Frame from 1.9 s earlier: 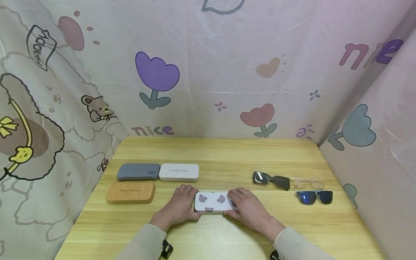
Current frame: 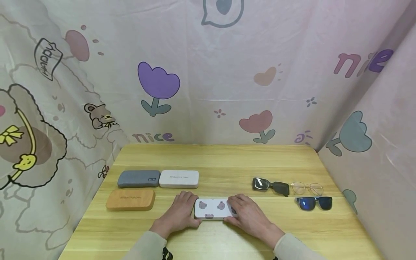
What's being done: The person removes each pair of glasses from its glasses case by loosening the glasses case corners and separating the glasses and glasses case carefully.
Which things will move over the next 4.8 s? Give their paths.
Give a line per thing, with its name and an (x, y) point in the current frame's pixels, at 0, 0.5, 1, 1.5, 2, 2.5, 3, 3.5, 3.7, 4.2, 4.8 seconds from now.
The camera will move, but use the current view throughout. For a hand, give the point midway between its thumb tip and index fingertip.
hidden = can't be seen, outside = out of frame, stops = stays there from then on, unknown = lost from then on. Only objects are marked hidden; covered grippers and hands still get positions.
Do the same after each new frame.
right hand: (222, 213) (222, 212) (222, 209) (225, 197) (226, 192) (222, 208) (213, 208) (215, 206) (216, 207) stops

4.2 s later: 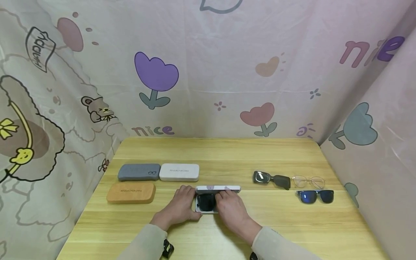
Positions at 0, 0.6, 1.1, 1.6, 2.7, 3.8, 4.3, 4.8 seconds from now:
black sunglasses: (213, 202) (213, 204) (217, 202) (240, 200) (270, 199) (277, 200) stops
right hand: (216, 202) (216, 204) (221, 204) (245, 202) (272, 199) (246, 190) (231, 190) (231, 192)

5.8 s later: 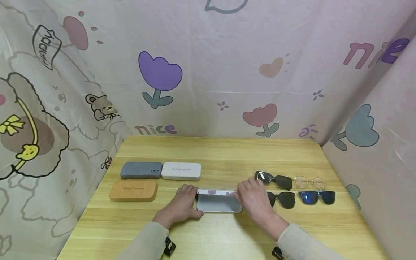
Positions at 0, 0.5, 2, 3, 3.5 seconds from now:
white bear-patterned glasses case: (219, 201) (219, 201) (217, 201) (215, 198) (194, 193)
left hand: (197, 206) (197, 206) (196, 203) (207, 214) (190, 209)
right hand: (233, 196) (233, 201) (229, 208) (221, 209) (203, 206)

